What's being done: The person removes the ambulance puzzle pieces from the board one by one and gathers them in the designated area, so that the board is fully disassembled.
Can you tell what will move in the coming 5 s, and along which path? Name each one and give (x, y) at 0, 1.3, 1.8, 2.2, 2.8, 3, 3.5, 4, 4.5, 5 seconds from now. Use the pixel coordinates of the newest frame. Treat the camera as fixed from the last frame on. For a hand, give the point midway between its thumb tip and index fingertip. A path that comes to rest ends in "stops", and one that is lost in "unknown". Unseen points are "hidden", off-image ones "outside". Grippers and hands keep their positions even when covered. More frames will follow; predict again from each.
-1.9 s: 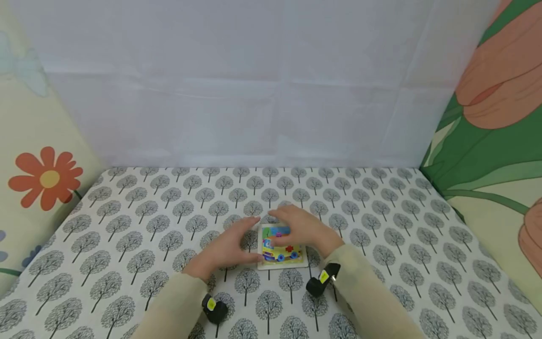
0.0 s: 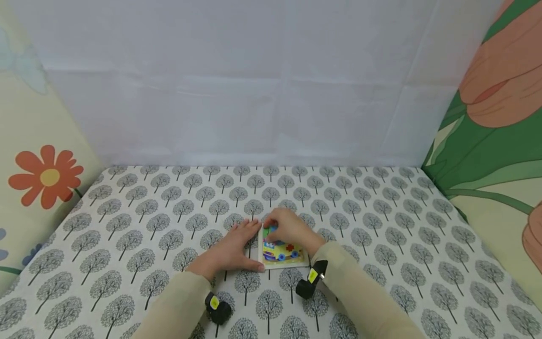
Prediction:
green puzzle piece: (268, 232) (275, 218) (300, 217) (309, 222) (307, 223) (307, 223) hidden hidden hidden hidden
right hand: (247, 233) (258, 209) (282, 207) (291, 212) (289, 216) (290, 215) (279, 214) (262, 225) (259, 230) (259, 229)

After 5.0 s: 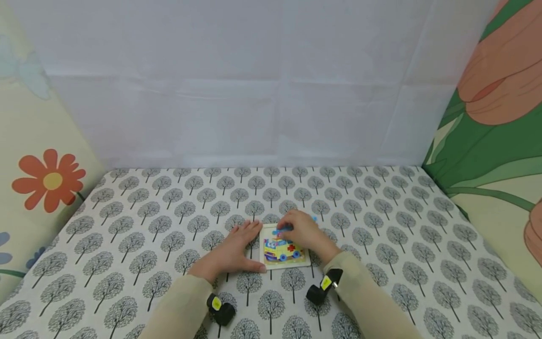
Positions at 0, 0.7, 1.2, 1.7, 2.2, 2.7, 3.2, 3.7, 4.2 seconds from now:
blue puzzle piece with red and purple patch: (281, 232) (281, 230) (280, 230) (282, 229) (282, 233) (287, 225) (305, 217) (322, 218) (322, 219)
right hand: (260, 230) (260, 229) (263, 224) (261, 229) (261, 233) (267, 221) (290, 211) (307, 211) (308, 211)

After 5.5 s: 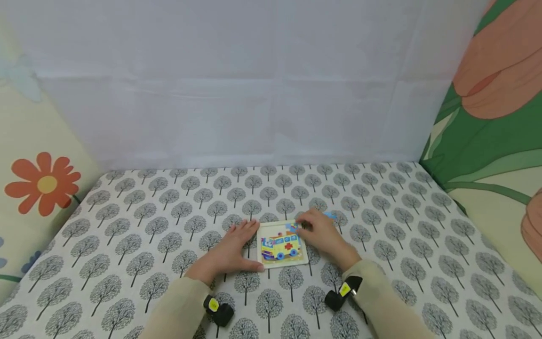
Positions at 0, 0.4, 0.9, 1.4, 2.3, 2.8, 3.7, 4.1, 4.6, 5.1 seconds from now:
blue puzzle piece with orange patch: (291, 228) (291, 228) (291, 228) (291, 228) (291, 227) (292, 226) (302, 215) (319, 210) (336, 215) (342, 216)
right hand: (278, 224) (274, 228) (273, 228) (273, 229) (270, 226) (271, 226) (282, 214) (300, 207) (319, 207) (326, 209)

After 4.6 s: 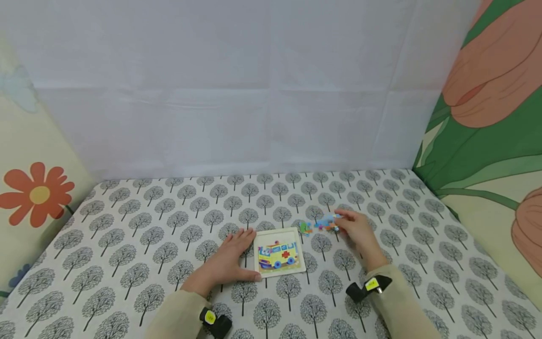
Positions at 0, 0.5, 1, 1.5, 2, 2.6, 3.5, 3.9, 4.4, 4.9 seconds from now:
right hand: (316, 214) (322, 215) (323, 215) (305, 213) (276, 226) (252, 243) (245, 253) stops

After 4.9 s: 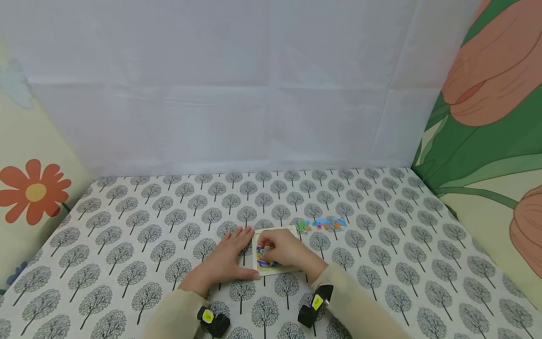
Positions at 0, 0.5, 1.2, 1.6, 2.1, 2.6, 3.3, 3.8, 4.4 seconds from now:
ambulance windshield puzzle piece: (263, 250) (265, 241) (298, 235) (305, 238) stops
right hand: (244, 252) (247, 234) (280, 229) (287, 233) (288, 235) (291, 237) (286, 223) (261, 240) (257, 245)

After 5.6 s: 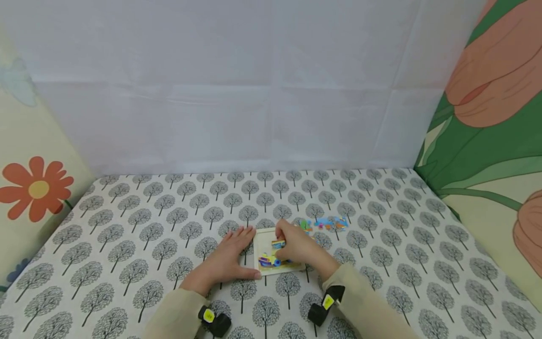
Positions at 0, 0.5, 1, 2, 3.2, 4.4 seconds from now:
ambulance side window puzzle piece: (278, 245) (279, 244) (282, 238) (313, 234) (325, 236) (321, 236)
right hand: (260, 244) (262, 244) (262, 238) (296, 233) (310, 235) (298, 231)

